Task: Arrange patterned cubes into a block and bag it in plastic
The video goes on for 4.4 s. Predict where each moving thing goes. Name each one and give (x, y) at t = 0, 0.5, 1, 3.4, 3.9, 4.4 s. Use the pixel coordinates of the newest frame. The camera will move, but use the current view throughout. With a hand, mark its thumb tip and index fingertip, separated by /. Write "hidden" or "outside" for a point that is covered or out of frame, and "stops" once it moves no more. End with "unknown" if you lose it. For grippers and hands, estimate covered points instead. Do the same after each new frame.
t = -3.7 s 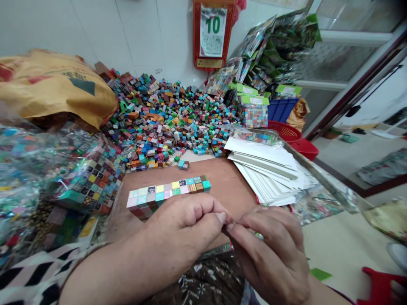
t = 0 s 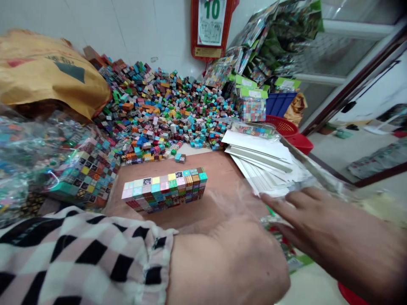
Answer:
clear plastic bag: (226, 218) (242, 211) (241, 212) (244, 204) (242, 196) (241, 199)

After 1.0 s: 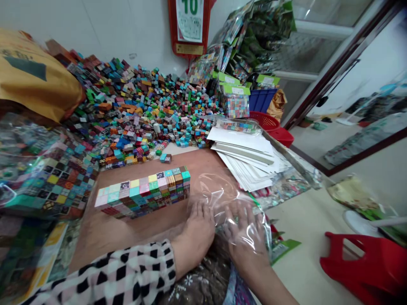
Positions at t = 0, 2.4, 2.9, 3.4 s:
clear plastic bag: (228, 208) (231, 199) (228, 192) (227, 195)
left hand: (208, 224)/(212, 209) (223, 217)/(226, 194) unknown
right hand: (234, 228)/(226, 207) (225, 202)/(218, 191) (208, 190)/(216, 174) (223, 190)/(224, 178)

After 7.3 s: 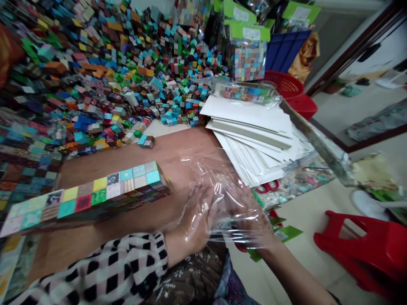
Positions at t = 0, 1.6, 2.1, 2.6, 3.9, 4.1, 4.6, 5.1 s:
clear plastic bag: (223, 202) (209, 203) (211, 206) (210, 203) (216, 208) (216, 206) stops
left hand: (212, 208)/(217, 188) (205, 237)/(211, 212) (210, 240)/(218, 219) (207, 230)/(217, 210) (207, 245)/(217, 221) (205, 240)/(209, 208) (204, 239)/(198, 207) (204, 238)/(208, 210)
right hand: (236, 205)/(224, 191) (219, 213)/(211, 198) unknown

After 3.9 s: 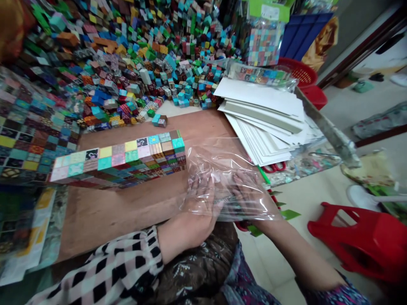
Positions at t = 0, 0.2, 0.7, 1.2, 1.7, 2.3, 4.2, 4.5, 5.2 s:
clear plastic bag: (226, 182) (226, 181) (225, 177) (225, 178) (233, 177) (233, 173) (237, 175) (244, 183) (253, 189)
left hand: (218, 210)/(228, 192) (217, 205)/(222, 179) (216, 205)/(213, 175) (216, 204)/(223, 178) (224, 198)/(232, 177) (227, 193)/(230, 173) (240, 195)/(244, 182) (239, 196)/(244, 182) (240, 198)/(247, 183)
right hand: (235, 192)/(225, 179) (237, 193)/(227, 177) (239, 194)/(223, 180) (237, 192)/(225, 175) (228, 192)/(227, 171) (226, 172)/(221, 156) (245, 151)/(262, 139) (240, 152)/(253, 133) unknown

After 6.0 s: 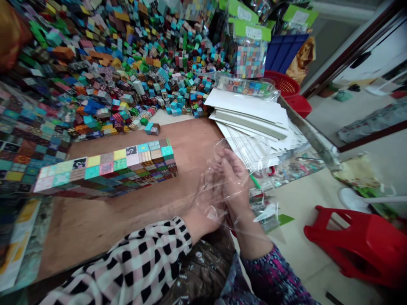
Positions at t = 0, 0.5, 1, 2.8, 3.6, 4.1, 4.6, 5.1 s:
clear plastic bag: (235, 186) (222, 175) (219, 169) (236, 199) (222, 197) (220, 201) (225, 201) (219, 202)
left hand: (228, 200)/(233, 180) (225, 201)/(231, 197) (227, 199)/(231, 188) (228, 219)/(235, 200) (217, 216)/(222, 192) (216, 216)/(224, 193) (210, 239)/(231, 226) (172, 228)/(198, 243)
right hand: (224, 159)/(224, 152) (211, 143)/(209, 140) unknown

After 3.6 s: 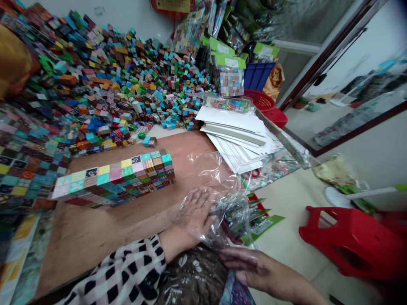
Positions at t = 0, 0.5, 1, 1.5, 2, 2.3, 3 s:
clear plastic bag: (216, 199) (215, 202) (219, 202) (214, 202) (227, 215) (240, 196) (281, 225)
left hand: (214, 217)/(216, 195) (213, 216)/(218, 195) (208, 239)/(226, 224) (174, 226)/(197, 240) (184, 221)/(186, 226) (185, 217)/(182, 224) (192, 207)/(188, 209)
right hand: (238, 275)/(222, 254) (223, 225)/(220, 236) (232, 237)/(229, 223) (227, 237)/(224, 226) (227, 249)/(225, 240) (232, 240)/(231, 233) (245, 211)/(240, 201)

